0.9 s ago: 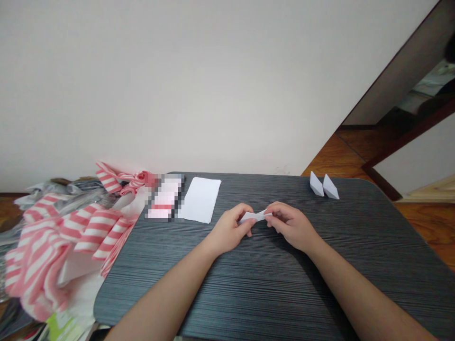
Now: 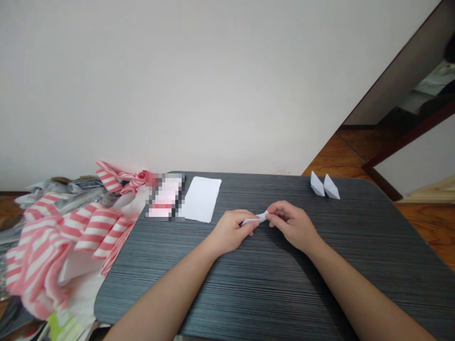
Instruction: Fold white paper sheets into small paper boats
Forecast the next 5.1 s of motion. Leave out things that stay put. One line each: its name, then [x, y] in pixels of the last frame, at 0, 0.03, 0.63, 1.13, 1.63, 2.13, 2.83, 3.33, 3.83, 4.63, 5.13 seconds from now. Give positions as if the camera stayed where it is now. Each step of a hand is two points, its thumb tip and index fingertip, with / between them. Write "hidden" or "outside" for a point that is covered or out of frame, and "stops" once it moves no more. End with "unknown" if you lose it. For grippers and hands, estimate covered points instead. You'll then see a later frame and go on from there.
partly folded white paper boat: [257, 219] [257, 219] [255, 216] [253, 212] [254, 214] [256, 216] [255, 220] [253, 216] [254, 218] [255, 225] [252, 228]
left hand: [259, 221]/[256, 236] [259, 221]/[256, 236] [257, 219]/[255, 234] [254, 215]/[253, 232] [256, 218]/[256, 231] [257, 220]/[265, 221] [259, 225]/[264, 221] [255, 217]/[258, 220] [257, 218]/[260, 220] [259, 220]/[261, 227] [259, 221]/[261, 228]
right hand: [269, 216]/[269, 215] [269, 216]/[269, 216] [268, 219]/[261, 215] [270, 220]/[262, 209] [268, 221]/[262, 216] [267, 219]/[264, 221] [267, 219]/[262, 224] [267, 220]/[265, 213] [266, 220]/[266, 225] stops

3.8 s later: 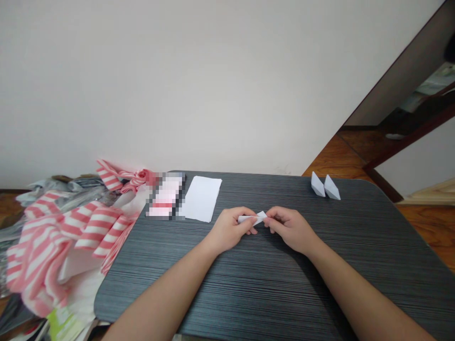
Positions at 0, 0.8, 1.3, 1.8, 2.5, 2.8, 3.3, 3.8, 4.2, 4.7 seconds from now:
partly folded white paper boat: [254, 218] [254, 225] [252, 228] [250, 229] [250, 230] [249, 230] [251, 229] [251, 226] [249, 231] [248, 228]
left hand: [257, 218]/[259, 221] [258, 221]/[261, 227] [259, 221]/[261, 228] [259, 221]/[260, 228] [258, 221]/[259, 226] [259, 221]/[261, 229] [258, 223]/[261, 230] [258, 219]/[259, 217] [258, 222]/[261, 229] [249, 207]/[255, 212]
right hand: [266, 220]/[266, 225] [264, 223]/[266, 229] [266, 222]/[266, 228] [265, 224]/[260, 224] [268, 223]/[260, 228] [266, 226]/[261, 232] [264, 224]/[265, 234] [268, 222]/[269, 230] [265, 225]/[265, 232] [269, 221]/[269, 228]

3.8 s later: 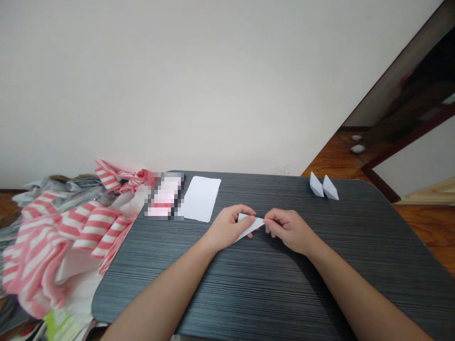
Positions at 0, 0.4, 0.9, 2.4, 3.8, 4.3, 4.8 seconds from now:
partly folded white paper boat: [250, 225] [248, 230] [247, 228] [263, 211] [255, 216] [255, 218] [252, 213]
left hand: [257, 218]/[258, 216] [257, 221]/[260, 229] [247, 206]/[254, 211] [253, 217]/[251, 221] [253, 219]/[258, 220] [256, 220]/[259, 226] [254, 215]/[257, 222]
right hand: [267, 221]/[267, 230] [264, 225]/[264, 232] [268, 221]/[268, 228] [272, 209]/[267, 218] [268, 216]/[265, 216] [265, 218]/[263, 223] [269, 217]/[261, 212]

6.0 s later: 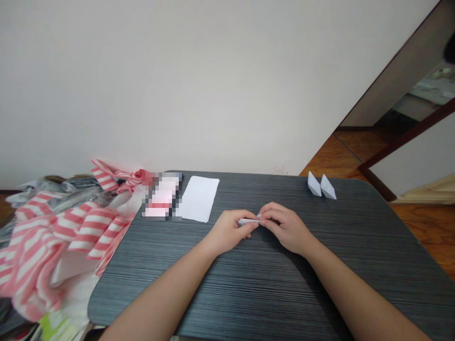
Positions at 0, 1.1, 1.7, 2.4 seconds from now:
left hand: [257, 224]/[260, 222] [255, 219]/[255, 213] [255, 220]/[256, 222] [256, 219]/[259, 225]

